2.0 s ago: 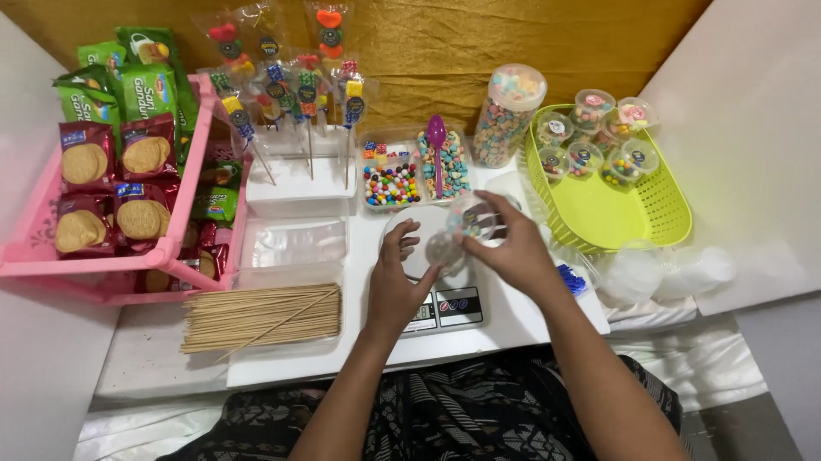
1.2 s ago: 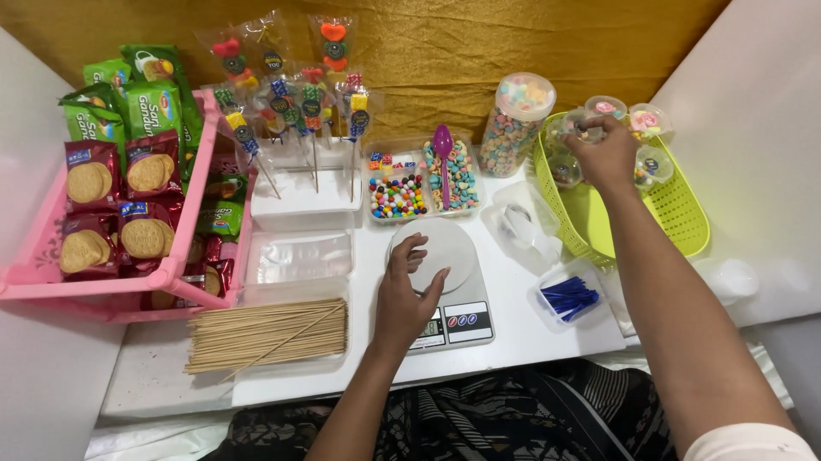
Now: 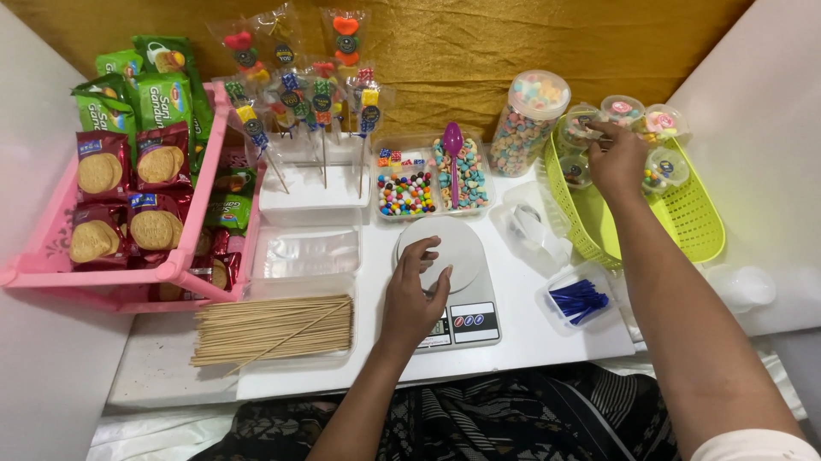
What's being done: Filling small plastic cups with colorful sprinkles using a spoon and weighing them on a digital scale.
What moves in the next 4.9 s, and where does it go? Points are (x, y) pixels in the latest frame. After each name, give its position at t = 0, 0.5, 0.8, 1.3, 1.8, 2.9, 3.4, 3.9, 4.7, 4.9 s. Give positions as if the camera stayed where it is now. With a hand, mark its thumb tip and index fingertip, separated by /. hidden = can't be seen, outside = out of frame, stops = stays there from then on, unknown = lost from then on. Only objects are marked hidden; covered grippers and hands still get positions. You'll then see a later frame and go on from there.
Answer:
clear plastic cup with hinged lid: hidden hidden hidden hidden hidden hidden hidden (744, 279) (738, 258) (652, 250)
left hand: (448, 272)/(435, 241) (443, 268)/(432, 241) (427, 262)/(424, 241) (416, 262)/(421, 248) stops
right hand: (592, 144)/(588, 123) (617, 145)/(621, 121) (626, 152)/(632, 129) (503, 249)/(492, 240) (499, 249)/(489, 241) (659, 304)/(674, 250) (728, 298)/(726, 262) (750, 291)/(736, 253) (753, 248)/(734, 221) (687, 238)/(654, 218)

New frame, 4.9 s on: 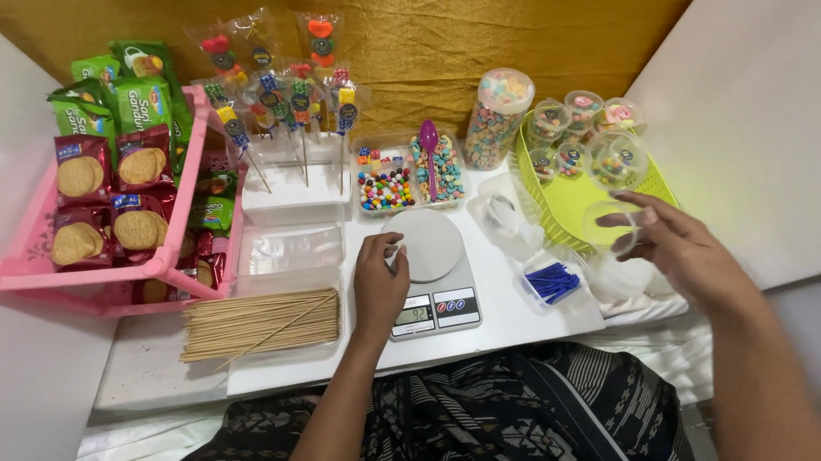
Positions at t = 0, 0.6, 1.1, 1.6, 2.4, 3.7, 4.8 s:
clear plastic cup with hinged lid: (613, 227) (439, 252) (401, 242) (382, 237) (391, 234) (361, 230) (359, 229)
purple plastic spoon: (430, 155) (430, 155) (430, 155) (433, 154) (422, 172) (404, 198) (414, 191)
left hand: (401, 251)/(402, 239) (452, 276)/(435, 228) (421, 249)/(389, 218) (405, 237)/(360, 214) (413, 239)/(367, 215) (384, 231)/(344, 215) (383, 232)/(338, 210)
right hand: (641, 213)/(614, 198) (456, 231)/(429, 230) (455, 193)/(452, 187) (434, 179)/(435, 166) (429, 192)/(430, 182) (428, 201)/(415, 197) (432, 195)/(421, 190)

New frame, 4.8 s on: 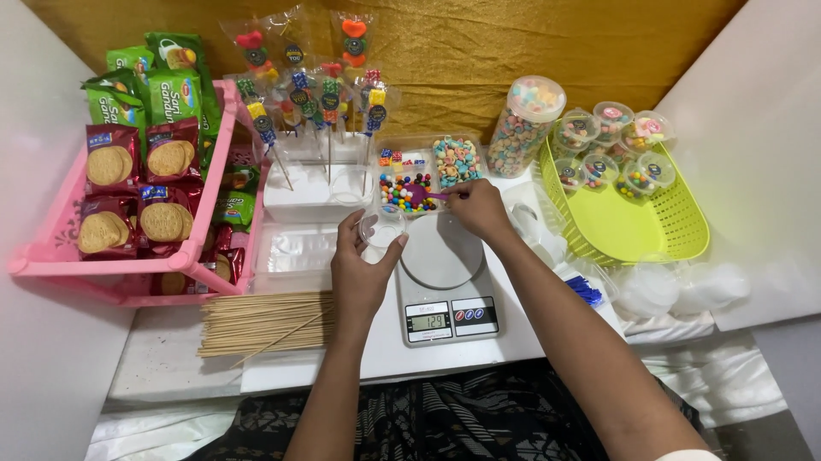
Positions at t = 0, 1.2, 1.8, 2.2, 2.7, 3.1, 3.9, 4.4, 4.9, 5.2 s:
clear plastic cup with hinged lid: (381, 232) (429, 253) (436, 255) stops
purple plastic spoon: (436, 196) (480, 225) (485, 247) (483, 250) (485, 251) (485, 252) (489, 252) stops
left hand: (406, 236)/(360, 212) (447, 265)/(411, 231) (455, 272)/(423, 234) (449, 271)/(426, 234) stops
right hand: (453, 200)/(441, 195) (515, 237)/(500, 229) (519, 256)/(502, 248) (514, 257)/(500, 247) (514, 256)/(501, 245) (517, 260)/(504, 250) (519, 260)/(507, 250) stops

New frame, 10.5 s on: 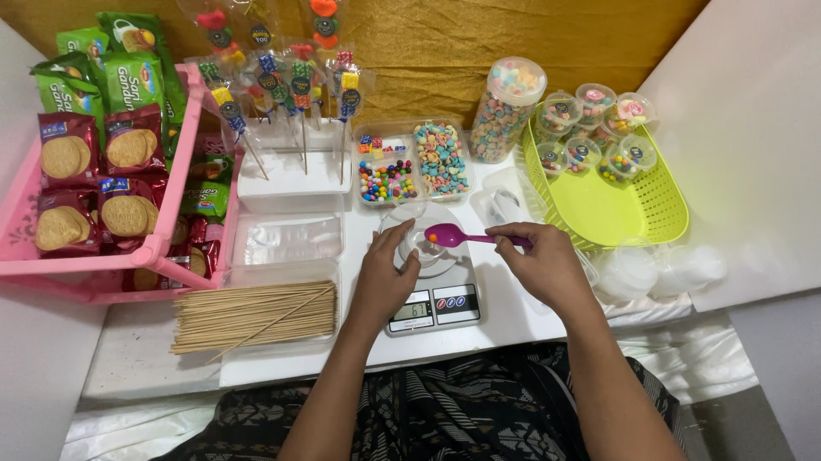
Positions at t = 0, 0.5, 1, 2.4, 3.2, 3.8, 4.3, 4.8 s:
purple plastic spoon: (471, 237) (471, 237) (476, 219) (425, 164) (423, 179) (427, 173) (428, 171) (435, 159)
right hand: (504, 241)/(491, 233) (503, 242)/(490, 233) (508, 230)/(494, 218) (440, 166)/(425, 162) (437, 180)/(429, 174) (446, 177)/(438, 172) (448, 177)/(441, 171) (465, 167)/(455, 156)

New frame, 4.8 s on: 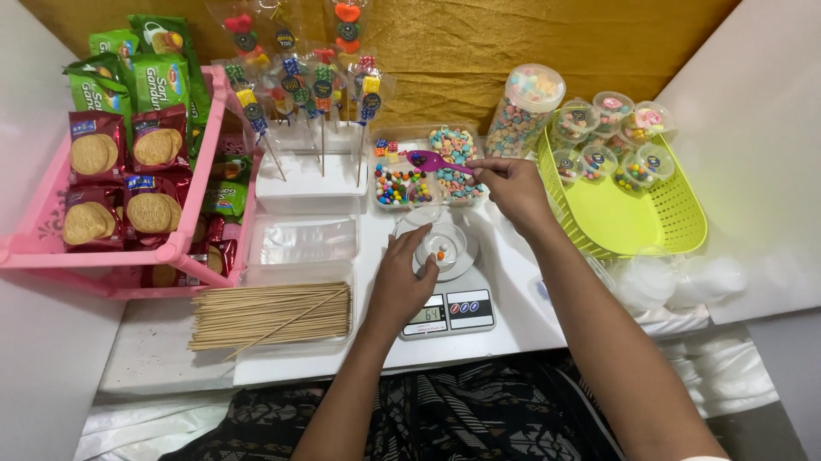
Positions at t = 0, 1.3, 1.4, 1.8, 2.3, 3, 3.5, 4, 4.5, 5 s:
purple plastic spoon: (450, 165) (485, 243) (485, 243) (486, 245) (490, 245) stops
right hand: (480, 174)/(471, 163) (519, 253)/(505, 242) (517, 253)/(504, 242) (522, 251)/(508, 241) (525, 254)/(511, 244) stops

